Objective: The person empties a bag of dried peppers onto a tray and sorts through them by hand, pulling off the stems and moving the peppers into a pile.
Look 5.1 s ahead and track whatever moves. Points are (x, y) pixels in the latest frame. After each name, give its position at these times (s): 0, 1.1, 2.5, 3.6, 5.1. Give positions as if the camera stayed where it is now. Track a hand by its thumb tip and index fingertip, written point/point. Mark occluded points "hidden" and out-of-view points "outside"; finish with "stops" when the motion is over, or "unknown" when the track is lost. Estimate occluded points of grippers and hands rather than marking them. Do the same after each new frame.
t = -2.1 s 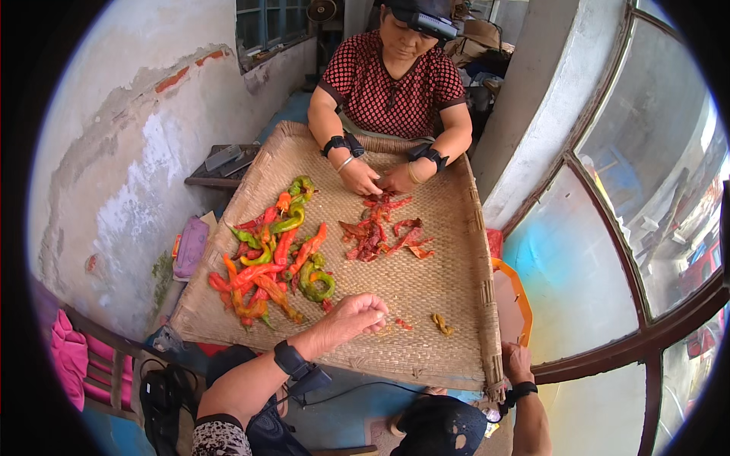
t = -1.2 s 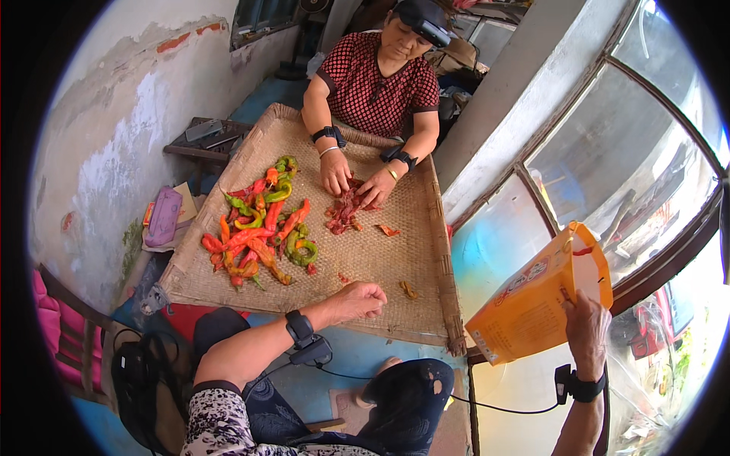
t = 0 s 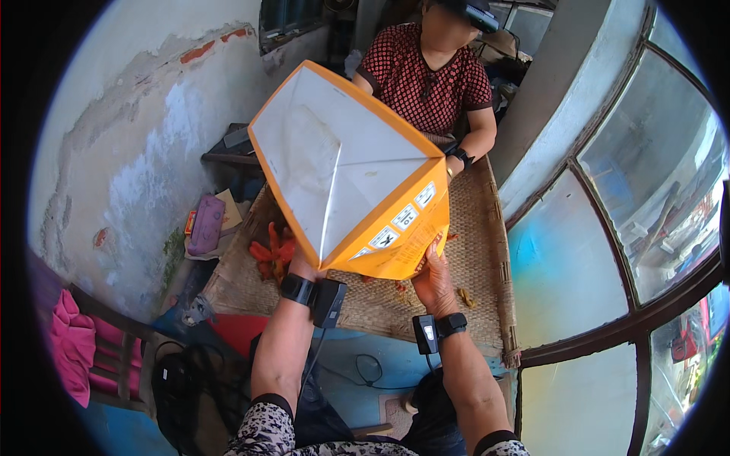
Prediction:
orange paper bag: (351, 177) (441, 152) (503, 152) (518, 280) (518, 280)
small dried orange-red pepper: hidden hidden hidden (512, 328) (462, 360)
left hand: (312, 196)/(323, 184) (381, 181)/(371, 166) (430, 212)/(430, 180) (390, 279)/(413, 258) (386, 285)/(412, 267)
right hand: (433, 239)/(424, 225) (472, 217)/(448, 197) (627, 184)/(619, 167) (483, 313)/(482, 311) (468, 362)/(472, 360)

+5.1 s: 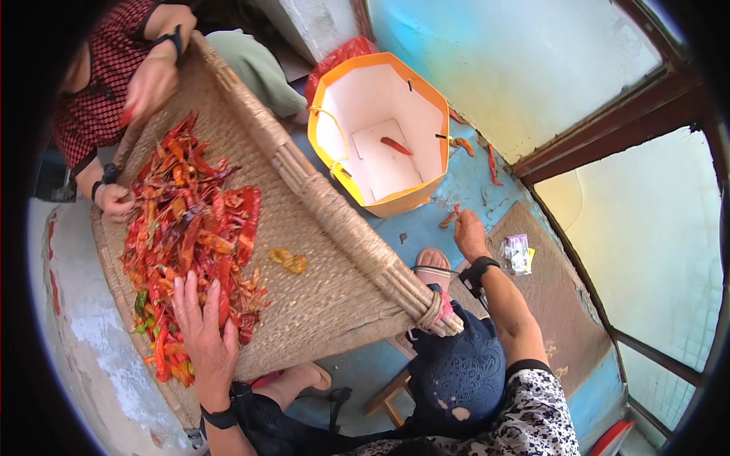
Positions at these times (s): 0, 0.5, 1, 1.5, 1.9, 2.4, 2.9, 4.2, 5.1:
small dried orange-red pepper: (449, 218) (433, 208) hidden hidden hidden hidden hidden hidden hidden
left hand: (218, 319)/(212, 278) (222, 331)/(207, 291) (243, 328)/(222, 292) (249, 318)/(223, 288) (244, 324)/(219, 295) (232, 315)/(209, 285) (194, 293)/(174, 272) (153, 294)/(147, 276) (157, 294)/(148, 276)
right hand: (457, 218)/(460, 213) (449, 212)/(441, 202) (472, 195)/(472, 191) (413, 177)/(403, 146) (419, 196)/(405, 185) (443, 116)/(427, 101) (213, 263)/(208, 245) (291, 85)/(282, 106) (243, 232)/(251, 221)

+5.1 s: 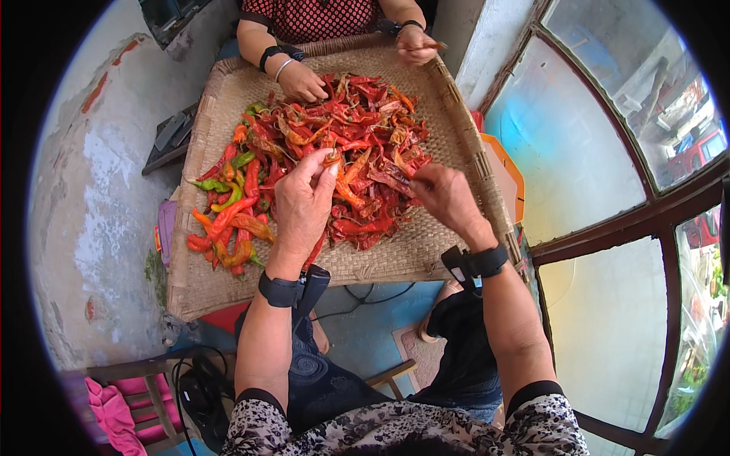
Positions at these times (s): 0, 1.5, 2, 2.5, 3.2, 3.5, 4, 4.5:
dried dark red pepper: (394, 182) (484, 134) hidden hidden hidden hidden hidden hidden
left hand: (333, 163)/(330, 146) (349, 172)/(347, 157) (350, 176)/(350, 160) (358, 178)/(356, 162) (357, 175)/(355, 159) (353, 176)/(352, 160) (354, 173)/(352, 157) (360, 171)/(358, 155)
right hand: (415, 179)/(421, 177) (491, 133)/(482, 138) (448, 185)/(458, 175) (449, 183)/(453, 173) (447, 178)/(445, 151) (430, 190)/(420, 178) (451, 167)/(451, 160) (441, 191)/(436, 183)

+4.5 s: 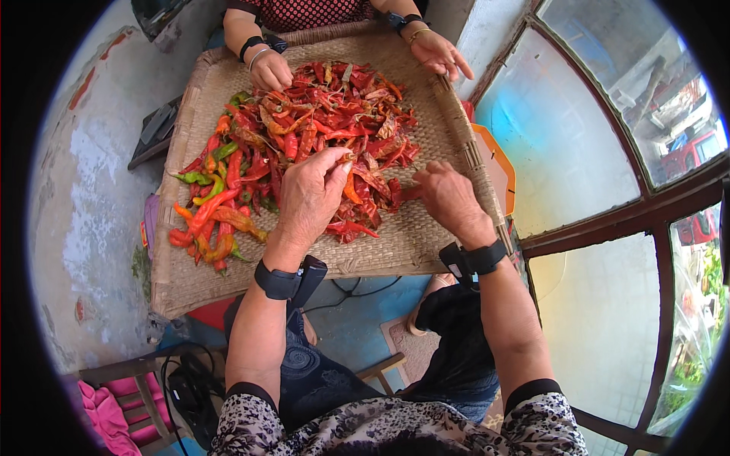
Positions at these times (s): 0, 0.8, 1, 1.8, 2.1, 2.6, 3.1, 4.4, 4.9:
dried red pepper: hidden hidden hidden hidden hidden (341, 159) (443, 127) hidden hidden
left hand: (345, 163)/(343, 147) (316, 162)/(314, 149) (314, 162)/(312, 149) (343, 159)/(341, 150) (343, 182)/(333, 160) (326, 172)/(315, 141) (340, 159)/(337, 138) (335, 158)/(336, 135) (329, 159)/(331, 136)
right hand: (429, 185)/(424, 177) (375, 188)/(391, 177) (387, 186)/(392, 177) (473, 149)/(483, 134) (364, 184)/(371, 163) (340, 181)/(339, 147) (444, 147)/(452, 140) (423, 177)/(427, 165) (441, 165)/(437, 161)

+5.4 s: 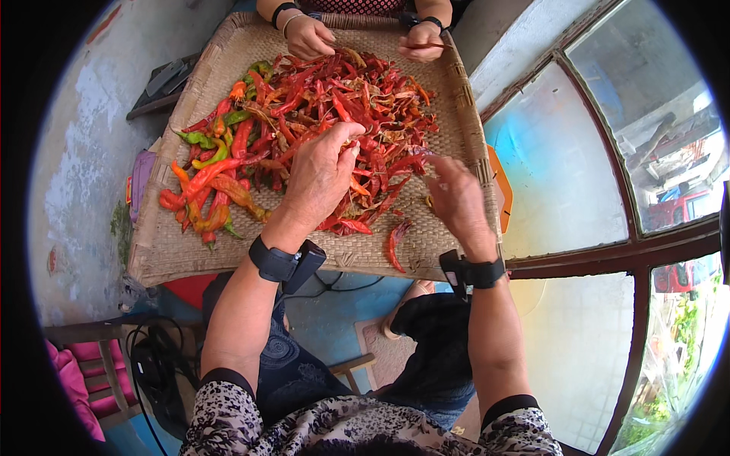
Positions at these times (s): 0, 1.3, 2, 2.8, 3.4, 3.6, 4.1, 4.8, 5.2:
smooth orange pepper: hidden hidden (359, 181) (364, 156) (374, 165) (389, 181) (369, 157) (421, 142) hidden
dried red pepper: hidden hidden hidden hidden hidden (392, 200) (491, 147) hidden hidden
left hand: (353, 147)/(359, 126) (352, 146)/(359, 127) (351, 139)/(355, 122) (348, 134)/(350, 119) (359, 142)/(362, 135) (376, 157)/(379, 154) (349, 144)/(353, 134) (349, 155)/(340, 137) (343, 177)/(339, 157)
right hand: (433, 177)/(437, 157) (404, 225)/(395, 224) (411, 211)/(408, 207) (446, 193)/(451, 187) (501, 155)/(517, 143) (392, 178)/(387, 155) (489, 155)/(498, 148) (428, 166)/(434, 169) (483, 158)/(499, 135)

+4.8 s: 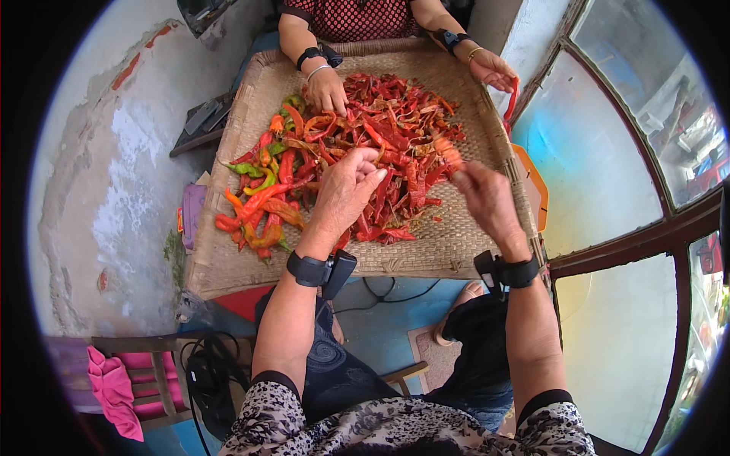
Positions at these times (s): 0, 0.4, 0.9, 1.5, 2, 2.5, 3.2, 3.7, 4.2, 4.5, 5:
slender orange-red pepper: hidden hidden hidden hidden hidden hidden (408, 171) (525, 154) hidden hidden hidden
left hand: (384, 171)/(375, 156) (382, 192)/(376, 174) (405, 199)/(398, 182) (350, 183)/(350, 166) (394, 178)/(393, 165) (393, 183)/(397, 162) (391, 180)/(389, 168) (384, 204)/(380, 201) (377, 171)/(374, 173) (374, 164)/(372, 165) (376, 172)/(371, 169)
right hand: (457, 172)/(463, 175) (508, 158)/(518, 134) (411, 193)/(416, 193) (492, 146)/(484, 148) (404, 197)/(408, 193) (429, 160)/(423, 169) (428, 172)/(429, 169) (527, 151)/(524, 154) (480, 154)/(482, 159) (543, 153)/(532, 152) (463, 163)/(461, 174)

